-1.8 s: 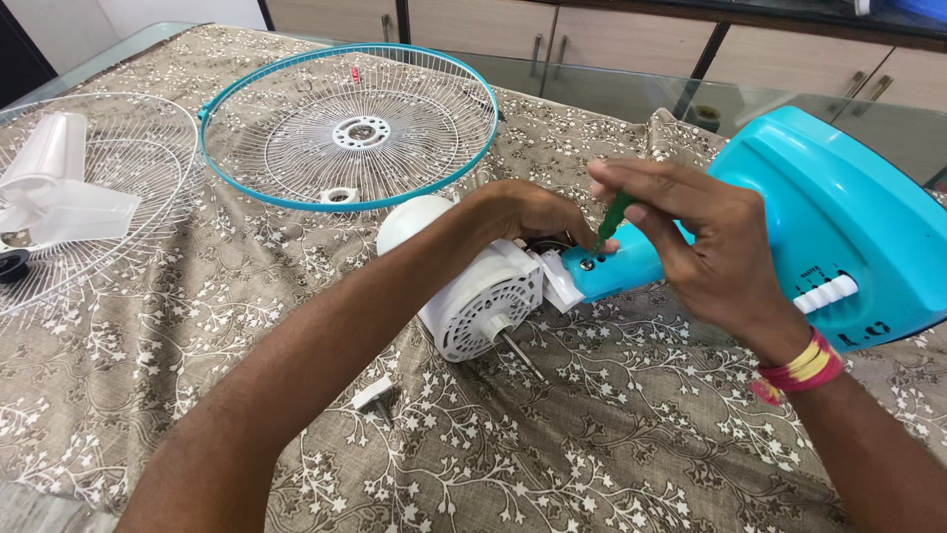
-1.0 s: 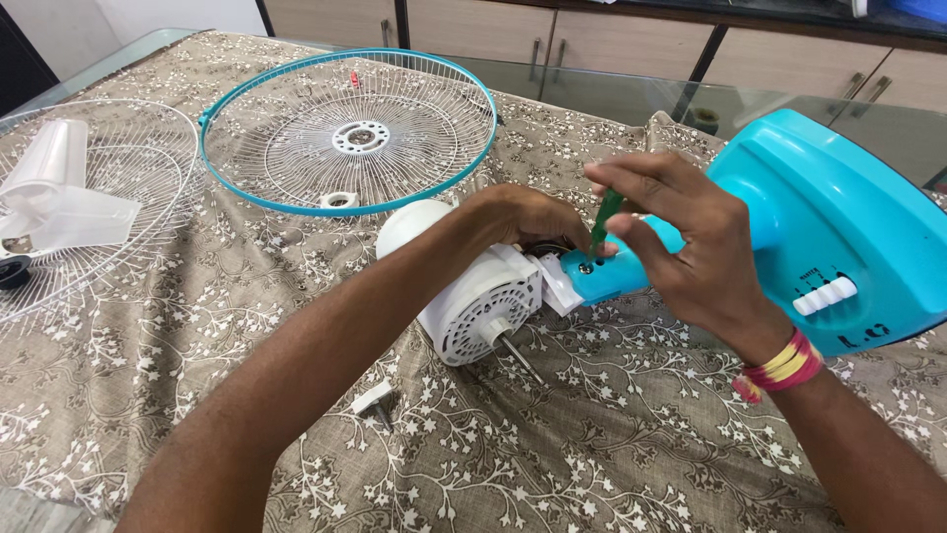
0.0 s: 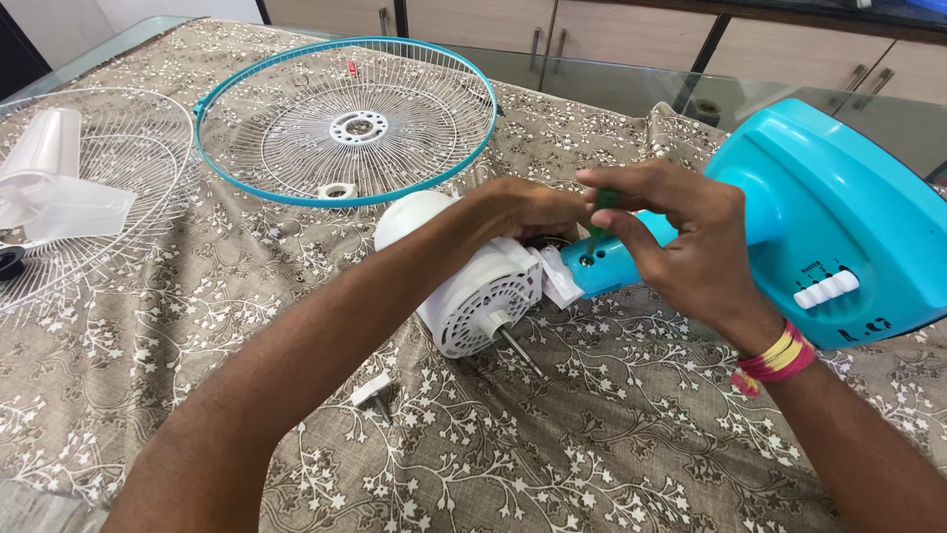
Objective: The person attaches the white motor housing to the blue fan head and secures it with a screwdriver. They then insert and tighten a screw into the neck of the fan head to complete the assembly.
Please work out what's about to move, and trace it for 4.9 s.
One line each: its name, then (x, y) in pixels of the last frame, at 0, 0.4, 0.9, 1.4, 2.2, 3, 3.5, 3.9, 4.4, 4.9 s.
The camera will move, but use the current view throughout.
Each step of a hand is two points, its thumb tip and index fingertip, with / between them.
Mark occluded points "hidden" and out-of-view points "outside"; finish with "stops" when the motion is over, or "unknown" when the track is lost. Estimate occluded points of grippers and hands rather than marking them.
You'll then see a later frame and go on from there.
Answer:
green screwdriver: (602, 215) (599, 222) (594, 220) (593, 219) (599, 220) (587, 214) (467, 457) stops
left hand: (601, 205)/(577, 240) (604, 220)/(586, 239) (598, 221)/(583, 250) (603, 217)/(584, 242) (597, 212)/(583, 240) (604, 208)/(592, 237) (598, 217)/(586, 247) (619, 237)/(582, 246) (616, 238)/(585, 253) (622, 238)/(587, 269)
right hand: (597, 215)/(582, 171) (603, 220)/(583, 169) (601, 219)/(580, 176) (601, 211)/(580, 172) (572, 223)/(577, 167) (600, 224)/(561, 185) (614, 260)/(558, 236) outside (573, 521)/outside (475, 520)/(461, 468)

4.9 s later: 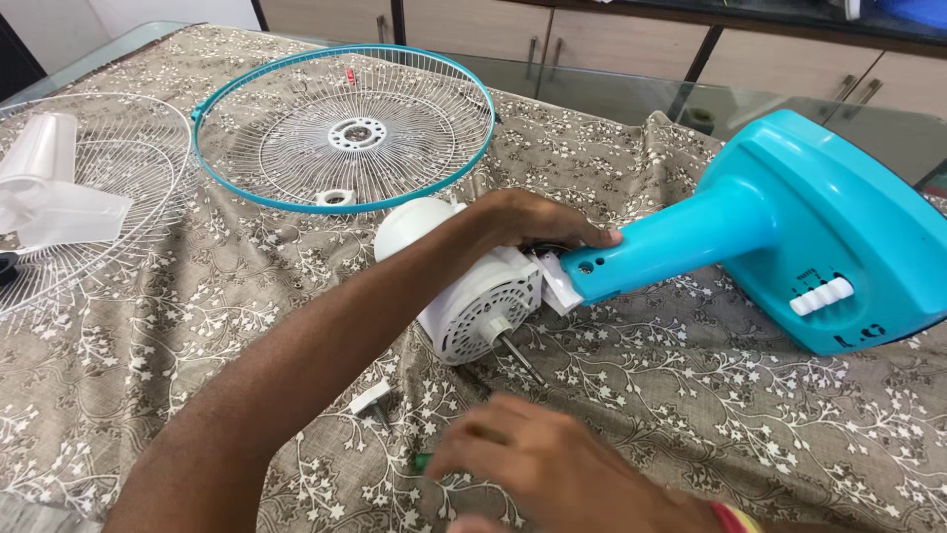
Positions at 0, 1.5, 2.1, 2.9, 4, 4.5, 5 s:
green screwdriver: (422, 462) (609, 217) (613, 219) (604, 221) (620, 222) (612, 215) (602, 212)
left hand: (618, 244)/(583, 274) (598, 242)/(590, 259) (594, 243)/(584, 258) (593, 247)/(596, 247) (592, 247)/(579, 263) (593, 246)/(582, 260) (607, 243)/(586, 250)
right hand: (474, 527)/(460, 475) (592, 236)/(591, 175) (581, 232)/(588, 183) (589, 218)/(588, 196) (603, 218)/(611, 190) (602, 202)/(579, 169) (600, 226)/(564, 173)

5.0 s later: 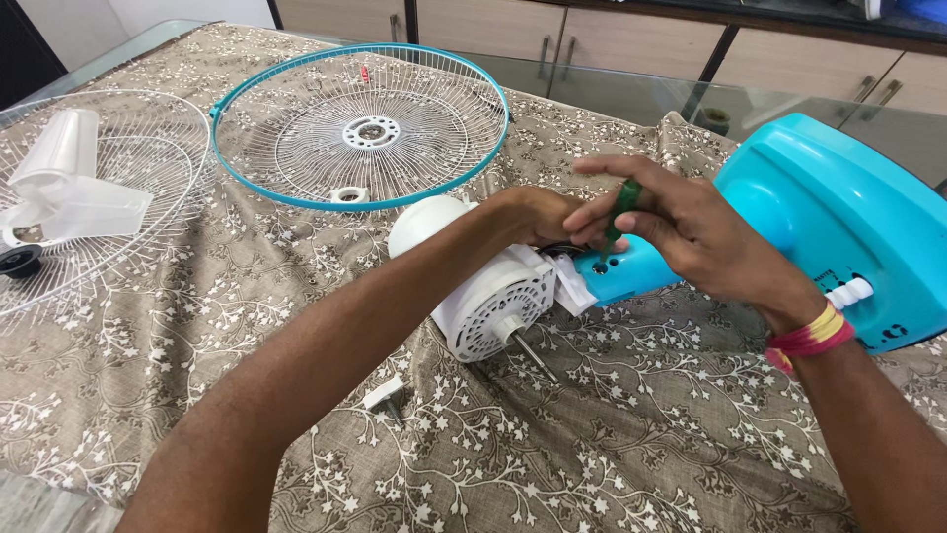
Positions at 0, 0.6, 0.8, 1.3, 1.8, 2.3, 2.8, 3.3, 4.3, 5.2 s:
green screwdriver: (621, 210) (638, 220) (634, 204) (657, 191) (631, 221) hidden hidden hidden (610, 241) hidden
blue fan stand: (805, 228) (808, 229) (802, 228) (810, 230) (801, 223) (786, 222) (794, 226) (787, 224) (773, 224) (795, 266)
white fan motor housing: (478, 290) (483, 288) (477, 289) (475, 286) (469, 279) (466, 279) (471, 279) (463, 281) stops
left hand: (623, 242)/(601, 249) (615, 233)/(599, 251) (617, 235)/(599, 251) (613, 248)/(607, 256) (622, 233)/(615, 255) (629, 235)/(614, 260) (628, 213)/(608, 243) (625, 235)/(618, 243) (622, 258)/(605, 273) (618, 259)/(603, 272)
right hand: (619, 224)/(584, 170) (610, 215)/(617, 212) (607, 210)/(612, 205) (664, 202)/(655, 204) (622, 193)/(636, 246) (626, 193)/(655, 240) (638, 144)/(653, 208) (617, 155)/(610, 222) (687, 162)/(656, 204) (687, 229)/(638, 222)

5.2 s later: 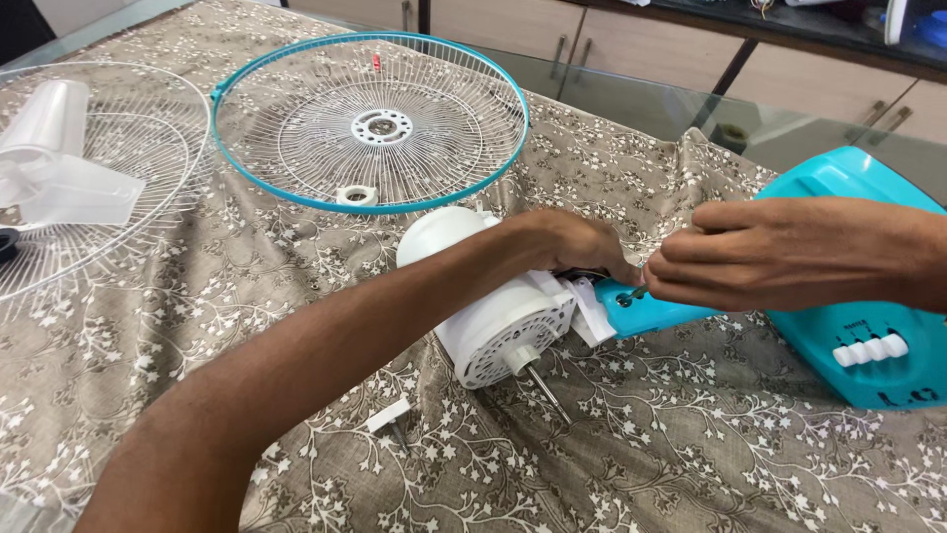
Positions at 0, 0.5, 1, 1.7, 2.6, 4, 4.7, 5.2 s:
green screwdriver: hidden hidden hidden (591, 427) (624, 410) (639, 400) stops
bolt with white knob: (389, 417) (389, 417) (389, 417) (389, 417) (404, 441) (695, 294) (697, 310) (695, 314)
blue fan stand: (836, 314) (839, 315) (829, 249) (831, 284) (831, 284) (831, 284) (859, 283) (866, 286)
white fan motor housing: (488, 309) (470, 323) (466, 329) (492, 316) (492, 316) (492, 316) (491, 287) (502, 299)
left hand: (639, 285)/(621, 296) (629, 289)/(619, 301) (624, 290)/(608, 303) (609, 271)/(585, 275) (416, 439)/(415, 406) (624, 274)/(617, 258) (607, 308)/(597, 275) (637, 292)/(617, 274)
right hand: (715, 261)/(664, 250) (686, 298)/(670, 263) (659, 307)/(702, 312) (595, 434)/(605, 409) (635, 374)/(650, 365) (656, 279)/(638, 250) (644, 298)/(630, 257) (661, 290)/(647, 257)

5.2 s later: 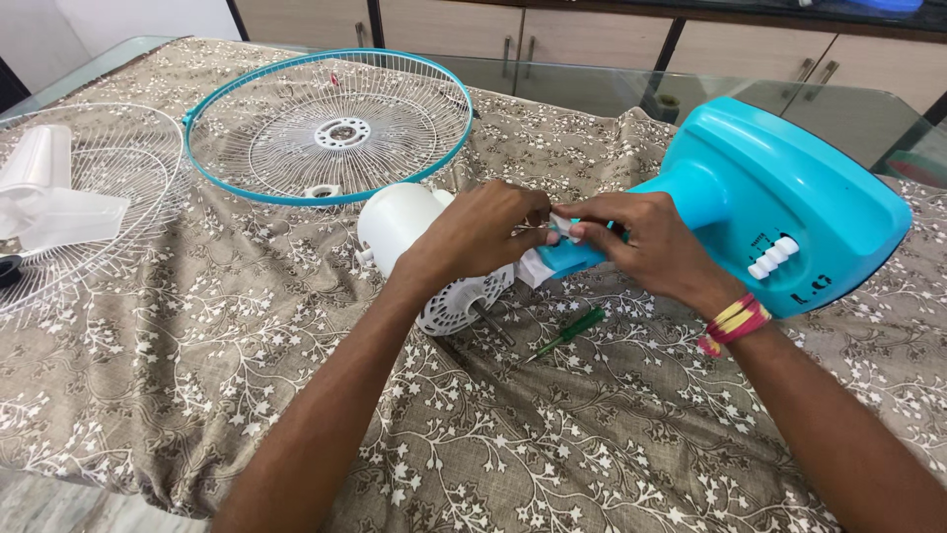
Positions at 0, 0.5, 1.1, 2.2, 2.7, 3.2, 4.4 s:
left hand: (554, 237)/(538, 225) (564, 250)/(542, 220) (550, 243)/(537, 236) (545, 220)/(533, 225) (563, 220)/(543, 221) (557, 238)/(552, 216) (533, 226)/(534, 219)
right hand: (573, 231)/(558, 204) (565, 230)/(573, 204) (567, 225)/(582, 212) (571, 233)/(583, 223) (565, 246)/(568, 214) (574, 229)/(573, 210) (577, 223)/(575, 210)

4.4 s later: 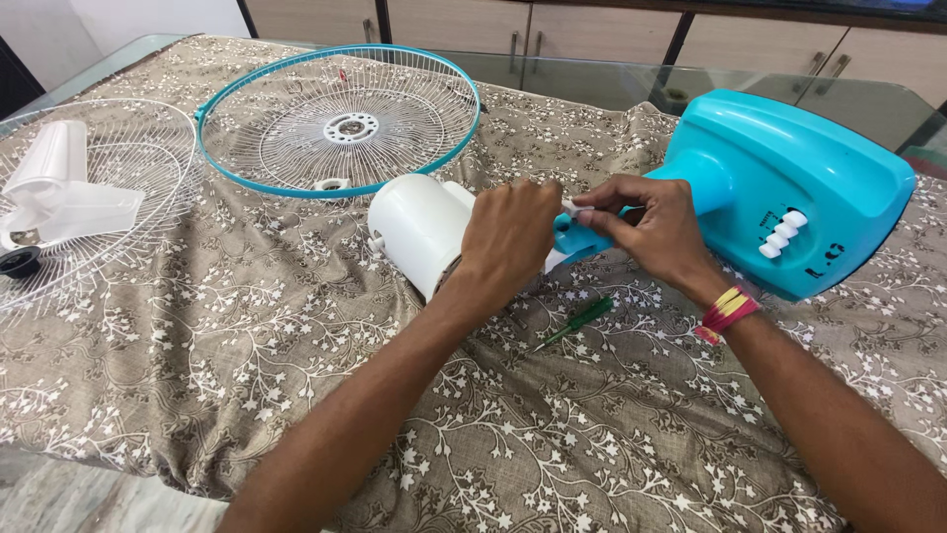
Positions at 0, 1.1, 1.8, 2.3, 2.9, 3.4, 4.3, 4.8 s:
left hand: (538, 219)/(539, 212) (551, 243)/(531, 237) (575, 242)/(537, 224) (558, 264)/(545, 219) (557, 263)/(527, 246) (554, 258)/(529, 228) (559, 263)/(528, 239) (554, 258)/(531, 242)
right hand: (582, 214)/(579, 202) (582, 223)/(569, 198) (572, 226)/(585, 216) (587, 227)/(588, 210) (561, 227)/(581, 212) (561, 218)/(575, 203) (582, 228)/(560, 199) (551, 215)/(573, 212)

